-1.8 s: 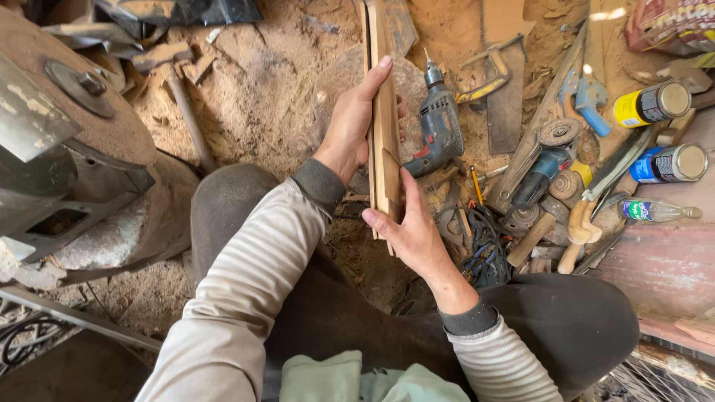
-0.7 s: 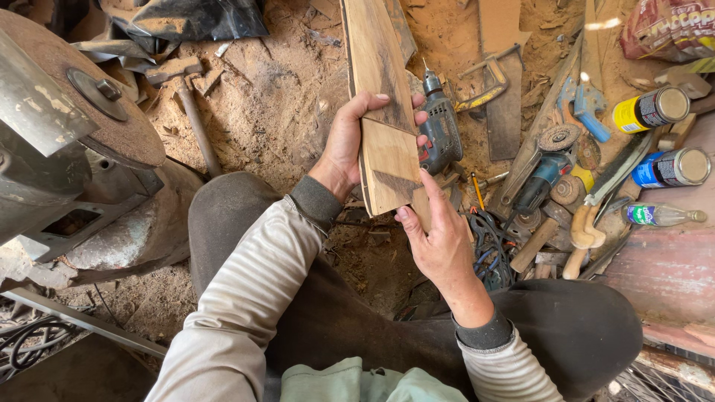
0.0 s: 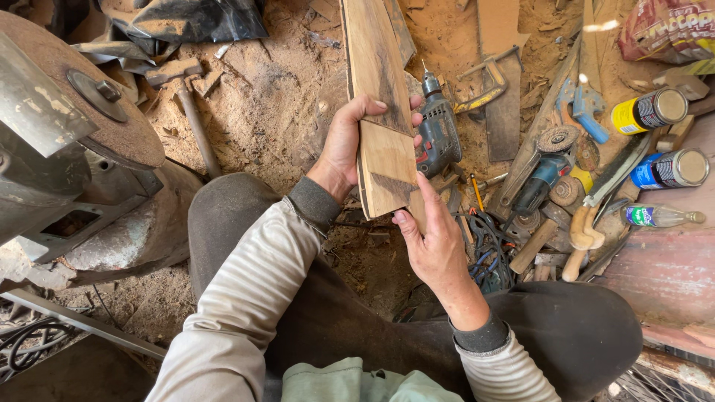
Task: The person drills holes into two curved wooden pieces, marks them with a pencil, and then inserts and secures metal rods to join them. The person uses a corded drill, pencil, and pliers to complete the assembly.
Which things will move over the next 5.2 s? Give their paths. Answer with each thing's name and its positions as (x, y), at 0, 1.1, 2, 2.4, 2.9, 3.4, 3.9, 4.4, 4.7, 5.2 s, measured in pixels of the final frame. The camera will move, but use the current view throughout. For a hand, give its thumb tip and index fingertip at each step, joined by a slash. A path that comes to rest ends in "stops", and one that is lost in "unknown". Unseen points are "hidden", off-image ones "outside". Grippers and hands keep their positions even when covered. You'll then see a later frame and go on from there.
pair of curved wooden sheath halves: (380, 100) (338, 41) (327, 44) (321, 58) (293, 114) (297, 119) (300, 122) stops
dark corded power drill: (439, 131) (439, 131) (439, 131) (455, 122) (499, 163) (399, 168) (384, 166) (378, 165) (368, 164) (353, 162)
left hand: (380, 102)/(421, 95) (344, 106)/(394, 50) (342, 89)/(371, 67) (339, 94)/(351, 65) (325, 138)/(320, 115) stops
right hand: (400, 212)/(420, 174) (419, 228)/(403, 209) (418, 144)/(413, 160) (454, 129)/(454, 131) (547, 212)/(563, 172) (444, 203)/(455, 179) (436, 205)/(442, 177) (434, 203)/(443, 178) (432, 197)/(438, 172) (423, 193)/(422, 166)

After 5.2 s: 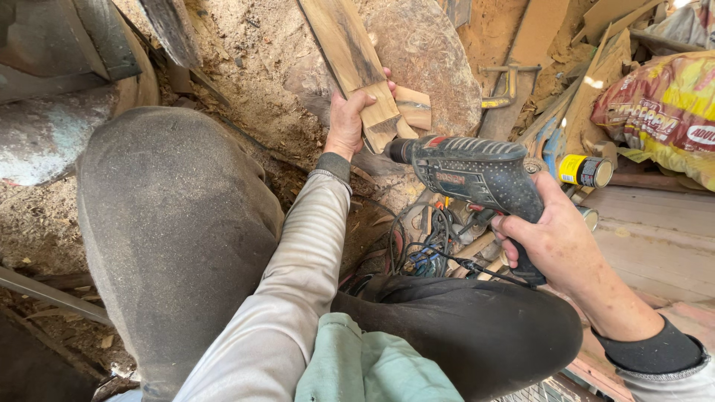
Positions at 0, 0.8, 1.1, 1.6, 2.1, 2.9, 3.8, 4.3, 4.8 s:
pair of curved wooden sheath halves: (352, 58) (352, 55) (352, 54) (350, 55) (357, 66) (395, 90) (477, 137) (415, 46) (442, 195)
dark corded power drill: (471, 176) (469, 177) (473, 177) (468, 175) (555, 152) (475, 170) (492, 154) stops
thin bent metal rod: hidden hidden hidden hidden hidden hidden hidden (402, 243) (539, 238)
left hand: (371, 94)/(376, 57) (374, 92)/(383, 61) (372, 92)/(383, 60) (372, 95)/(379, 60) (378, 90)/(382, 62) (400, 89)/(407, 75) (482, 109)/(504, 108) (421, 48)/(457, 48) (444, 189)/(475, 170)
right hand: (496, 224)/(501, 192) (492, 226)/(498, 196) (497, 225)/(501, 195) (491, 222)/(498, 194) (568, 193)/(555, 176) (449, 168)/(454, 157) (313, 222)/(311, 208) (400, 197)/(384, 196) (573, 219)/(568, 212)

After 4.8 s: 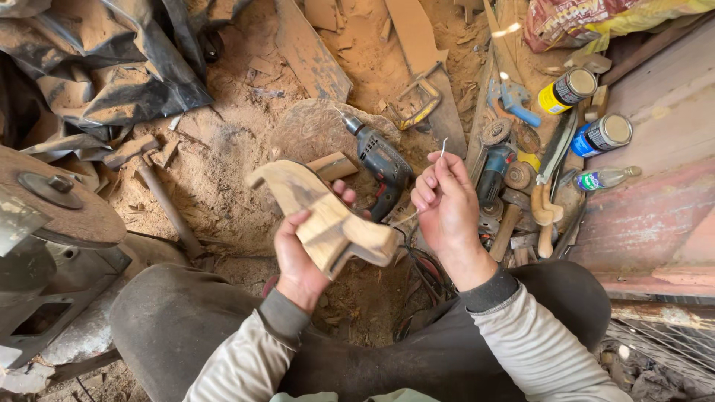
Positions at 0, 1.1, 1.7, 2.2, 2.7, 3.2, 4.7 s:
pair of curved wooden sheath halves: (318, 214) (343, 199) (375, 232) (337, 226) (352, 234) (342, 230) (366, 211)
thin bent metal rod: (433, 192) (398, 122) (356, 148) (363, 174) (371, 200) (378, 226) (385, 215)
left hand: (306, 211)/(338, 182) (335, 199)/(360, 181) (375, 237)/(354, 197) (335, 198)/(335, 181) (353, 217)/(353, 186) (322, 190)/(346, 150) (349, 227)/(381, 173)
right hand: (445, 160)/(435, 158) (371, 229)/(389, 159) (412, 238)/(385, 178) (418, 178)/(422, 141) (378, 211)/(369, 199) (381, 231)/(378, 231) (384, 225)/(384, 214)

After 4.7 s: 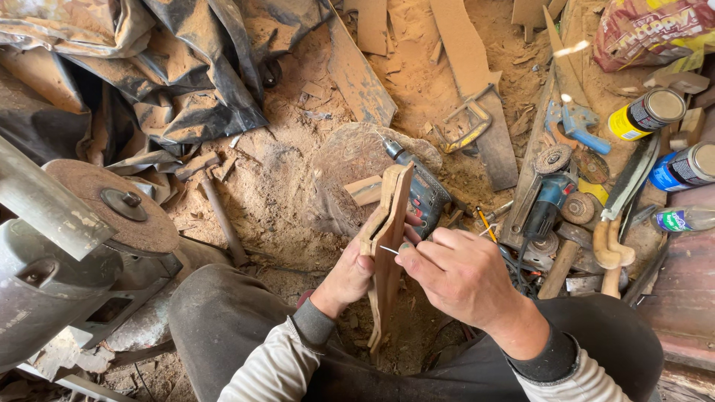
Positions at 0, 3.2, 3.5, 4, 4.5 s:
pair of curved wooden sheath halves: (385, 248) (378, 236) (405, 259) (384, 247) (373, 229)
thin bent metal rod: (404, 255) (397, 246) (437, 256) (416, 266) (405, 227)
left hand: (362, 266)/(408, 208) (378, 264)/(396, 222) (380, 266)/(414, 211) (377, 282)/(398, 212) (351, 227)/(393, 164)
right hand: (403, 264)/(403, 253) outside (454, 263)/(441, 256) (424, 280)/(420, 283) (415, 236)/(411, 251)

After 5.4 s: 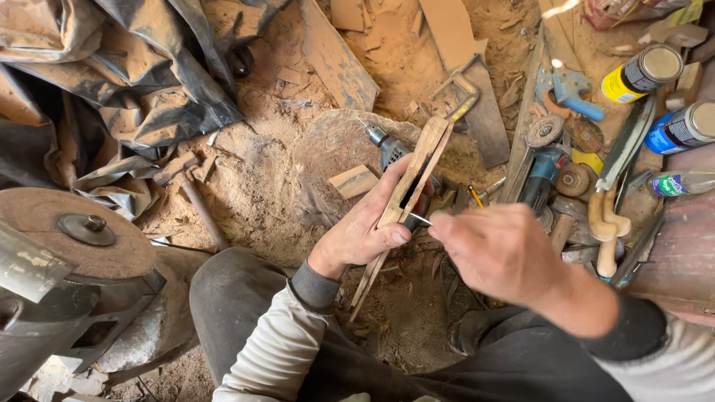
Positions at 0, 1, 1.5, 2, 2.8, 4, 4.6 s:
pair of curved wooden sheath halves: (402, 201) (393, 233) (389, 224) (397, 223) stops
thin bent metal rod: (430, 222) (445, 222) (432, 226) stops
left hand: (406, 239)/(410, 154) (412, 230)/(411, 166) (364, 215)/(402, 153) (374, 227)/(418, 162) (382, 227)/(417, 165) stops

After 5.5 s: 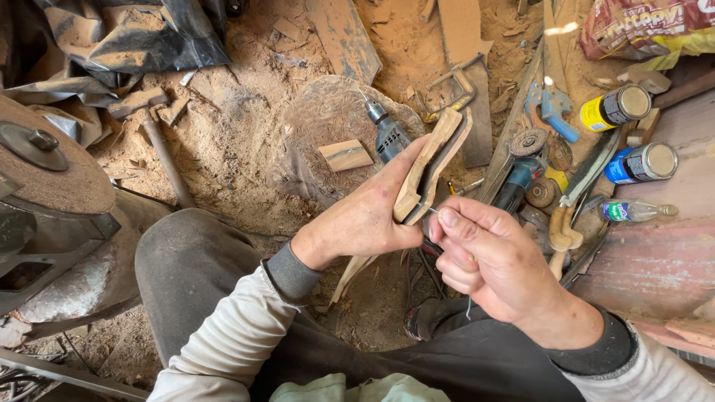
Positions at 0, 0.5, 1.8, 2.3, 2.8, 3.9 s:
pair of curved wooden sheath halves: (413, 195) (408, 192) (400, 170) (406, 186) (404, 185) (378, 195)
thin bent metal rod: (449, 234) (431, 214) (440, 204) (441, 202) (432, 244) hidden
left hand: (425, 230)/(426, 130) (415, 225)/(416, 122) (408, 210)/(381, 114) (409, 230)/(407, 128) (406, 228)/(410, 129) (440, 221)/(377, 114)
right hand: (447, 234)/(443, 235) (434, 227)/(430, 230) (456, 191)/(438, 214) (444, 211)/(443, 210) (436, 212)/(426, 219) (454, 188)/(444, 172)

